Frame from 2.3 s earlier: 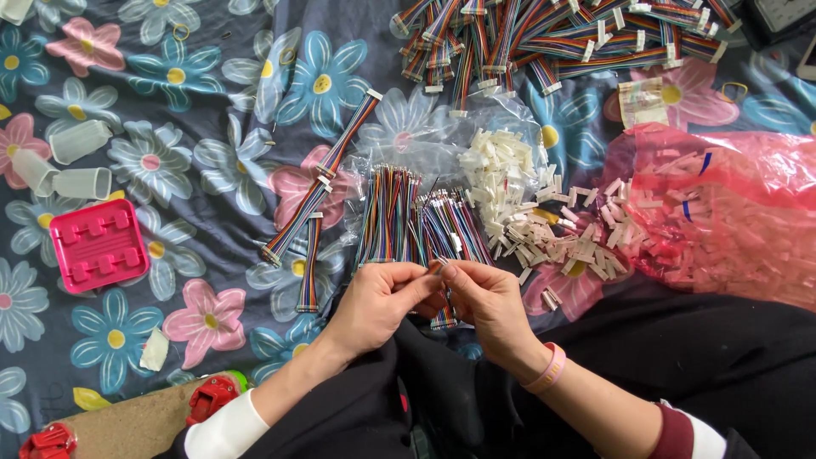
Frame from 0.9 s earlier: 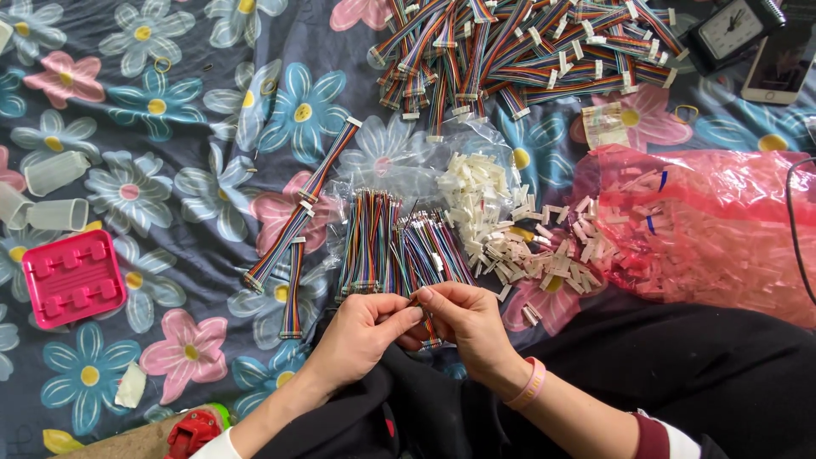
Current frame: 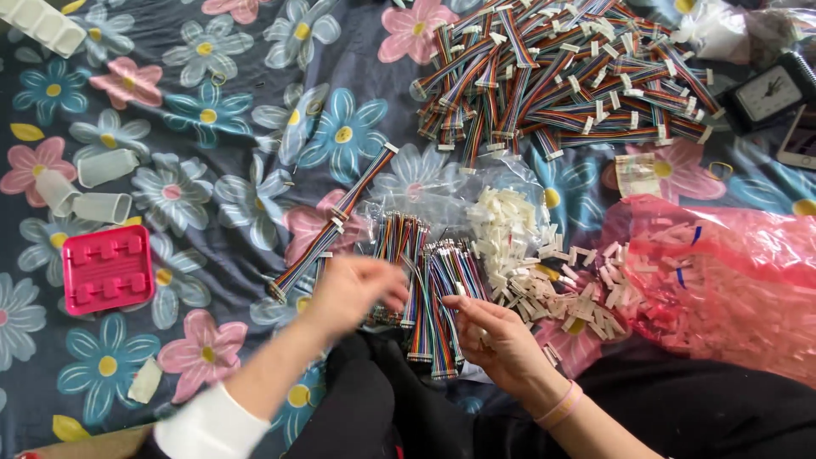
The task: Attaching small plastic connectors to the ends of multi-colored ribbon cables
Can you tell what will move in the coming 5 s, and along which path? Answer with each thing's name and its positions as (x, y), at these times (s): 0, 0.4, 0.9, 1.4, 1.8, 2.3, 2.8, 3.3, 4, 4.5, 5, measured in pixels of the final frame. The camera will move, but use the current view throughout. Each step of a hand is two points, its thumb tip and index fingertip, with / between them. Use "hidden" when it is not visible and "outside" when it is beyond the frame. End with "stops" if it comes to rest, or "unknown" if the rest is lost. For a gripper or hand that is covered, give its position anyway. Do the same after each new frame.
rainbow ribbon cable: (416, 280) (435, 315) (436, 319) (436, 321) (436, 324) (437, 324) (439, 322) (434, 322) (429, 322) (435, 327) (435, 312)
left hand: (400, 268)/(403, 282) (447, 323)/(441, 347) (443, 328)/(435, 351) (444, 332)/(441, 351) (449, 336)/(448, 357) (451, 338)/(449, 356) (450, 332)/(453, 350) (446, 333)/(449, 351) (442, 331)/(441, 352) (450, 339)/(450, 360) (446, 319)/(439, 343)
right hand: (463, 302)/(444, 298) (447, 315)/(439, 318) (446, 319)/(443, 320) (447, 314)/(444, 326) (445, 316)/(442, 329) (448, 315)/(439, 327) (454, 312)/(433, 310) (444, 322)/(429, 321) (442, 318)/(429, 322) (444, 319)/(432, 330) (446, 312)/(439, 313)

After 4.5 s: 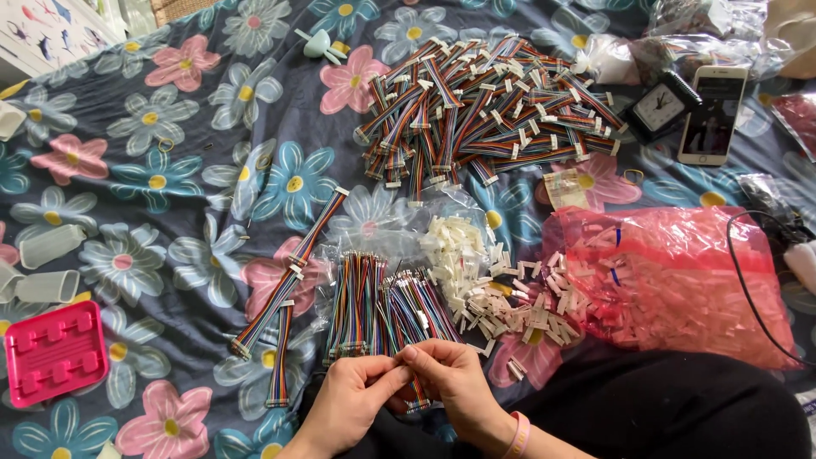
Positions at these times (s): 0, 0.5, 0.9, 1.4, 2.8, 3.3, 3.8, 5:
rainbow ribbon cable: (398, 361) (396, 345) (395, 347) (402, 345) (389, 356) (387, 362) (371, 392) (375, 385)
small white plastic connector: hidden hidden hidden hidden (418, 341) (423, 335) (422, 353) (418, 361)
left hand: (413, 371)/(416, 392) (406, 351)/(403, 376) (404, 355)/(401, 379) (414, 356)/(410, 382) (412, 356)/(422, 367) (412, 355)/(419, 358) (409, 371)/(412, 376) (399, 379)/(402, 381)
right hand: (406, 351)/(396, 364) (407, 344)/(402, 346) (406, 344)/(404, 350) (412, 340)/(405, 349) (423, 350)/(407, 328) (424, 343)/(414, 338) (430, 352)/(417, 346) (425, 360)/(412, 353)

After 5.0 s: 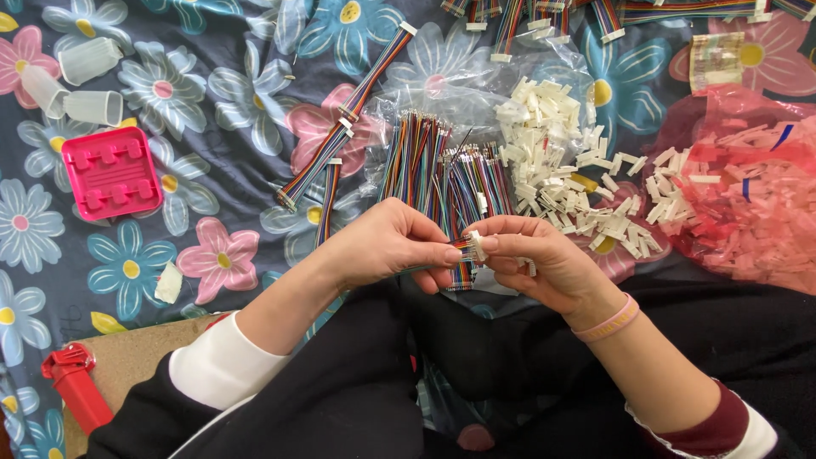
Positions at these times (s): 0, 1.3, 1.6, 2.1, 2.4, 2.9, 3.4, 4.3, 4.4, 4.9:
rainbow ribbon cable: (427, 261) (417, 271) (419, 272) (415, 278) (440, 247) (458, 225) (456, 224) (459, 231) (458, 227) (460, 242)
handful of white plastic connectors: (529, 266) hidden hidden (503, 267) (507, 269) hidden hidden hidden (499, 257) (500, 239)
left hand: (458, 260)/(459, 263) (464, 246)/(468, 263) (470, 249)/(470, 264) (470, 254)/(471, 257) (473, 251)/(475, 257) (468, 239)/(472, 252) (464, 237)/(468, 252) (471, 242)/(469, 261) (465, 238)/(468, 253) (468, 253)/(478, 260)
right hand: (486, 246)/(471, 236) (469, 227)/(451, 229) (471, 230)/(450, 230) (480, 217)/(459, 228) (483, 217)/(466, 222) (480, 221)/(467, 232) (474, 224)/(467, 232) (477, 219)/(459, 226) (486, 211)/(464, 217) (469, 242)/(459, 226)

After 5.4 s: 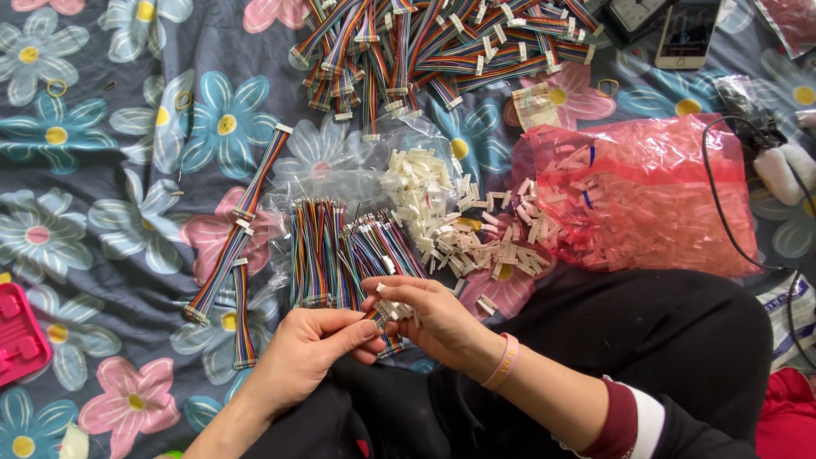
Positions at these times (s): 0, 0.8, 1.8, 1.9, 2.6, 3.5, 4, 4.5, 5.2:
rainbow ribbon cable: (370, 321) (361, 316) (369, 313) (369, 313) (315, 364) stops
small white plastic connector: (383, 291) hidden hidden hidden (388, 303) (382, 310) stops
handful of white plastic connectors: (396, 310) (410, 304) (418, 296) (417, 298) (417, 310) (414, 311) (416, 293) stops
left hand: (373, 326)/(385, 336) (368, 326)/(377, 331) (378, 321)/(386, 321) (377, 322)/(384, 323) (364, 332)/(372, 337) (361, 335)/(368, 339) stops
right hand: (381, 290)/(364, 285) (379, 332)/(381, 324) (388, 310)/(375, 302) (391, 310)/(377, 303) (396, 304)/(382, 299) (389, 309)/(377, 303) stops

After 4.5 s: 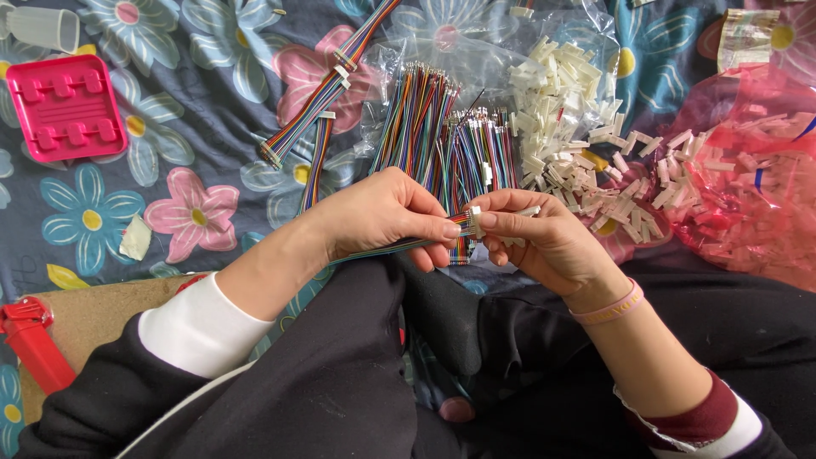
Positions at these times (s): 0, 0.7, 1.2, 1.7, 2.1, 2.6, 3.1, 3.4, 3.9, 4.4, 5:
handful of white plastic connectors: (527, 214) (526, 214) (528, 215) (527, 215) (526, 215) (524, 216) (520, 216) (519, 218) (508, 226) stops
left hand: (456, 239)/(456, 247) (459, 236)/(457, 245) (459, 237)/(456, 246) (460, 240)/(456, 246) (456, 243)/(453, 249) (458, 243)/(454, 247) (453, 242)/(449, 247) (451, 248)/(449, 252) (446, 248)/(445, 256) (440, 231)/(445, 233) (433, 220)/(440, 226)
right hand: (483, 221)/(473, 212) (483, 220)/(472, 209) (487, 223)/(474, 209) (485, 224)/(474, 209) (483, 226)/(472, 211) (482, 225)/(470, 211) (475, 228)/(467, 215) (475, 229)/(469, 217) (457, 236)/(460, 226) (458, 227)/(462, 216) (462, 226)/(463, 219)

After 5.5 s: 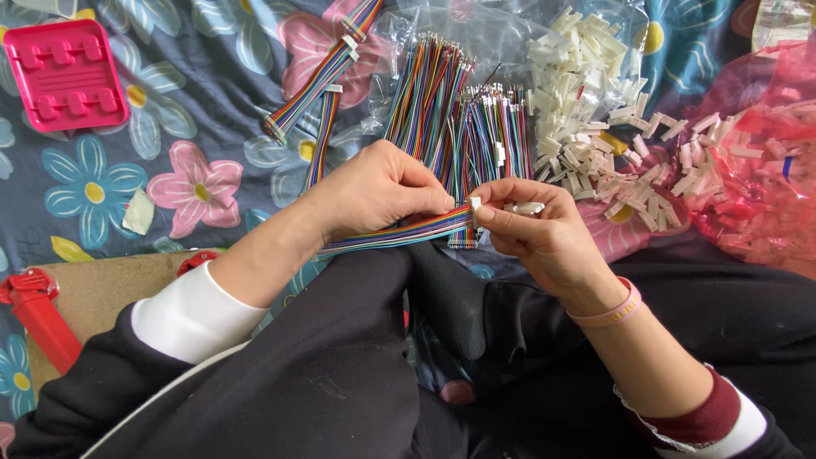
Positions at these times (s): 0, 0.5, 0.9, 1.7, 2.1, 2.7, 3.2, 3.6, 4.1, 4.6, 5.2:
rainbow ribbon cable: (399, 233) (397, 240) (383, 217) (396, 208) (397, 212) (299, 72) (321, 82) stops
small white plastic connector: (476, 209) (475, 207) (471, 213) (471, 203) (468, 206) (398, 114) (327, 21) stops
handful of white plastic connectors: (527, 208) (526, 209) (514, 217) (518, 208) (517, 209) (506, 219) (495, 214) (489, 227) (514, 220) (510, 211) (515, 216)
rainbow ribbon cable: hidden hidden hidden hidden hidden (449, 170) (449, 170) (452, 181) (482, 183) (461, 130) (485, 132)
left hand: (445, 206)/(450, 212) (446, 215)/(456, 223) (447, 211)/(449, 230) (454, 210)/(436, 222) (445, 204)/(442, 219) (333, 67)/(333, 41) (450, 229)/(448, 232) (462, 236)/(450, 243) (478, 190)/(506, 181) (465, 157)/(449, 174) (490, 177)/(494, 185)
right hand: (477, 212)/(476, 201) (475, 211)/(476, 202) (463, 214)/(468, 208) (465, 203)/(467, 198) (469, 209)/(469, 203) (471, 217)/(492, 221) (473, 214)/(488, 220) (474, 230)/(490, 244) (488, 222)/(500, 249) (476, 209)/(461, 215) (466, 219)/(476, 230)

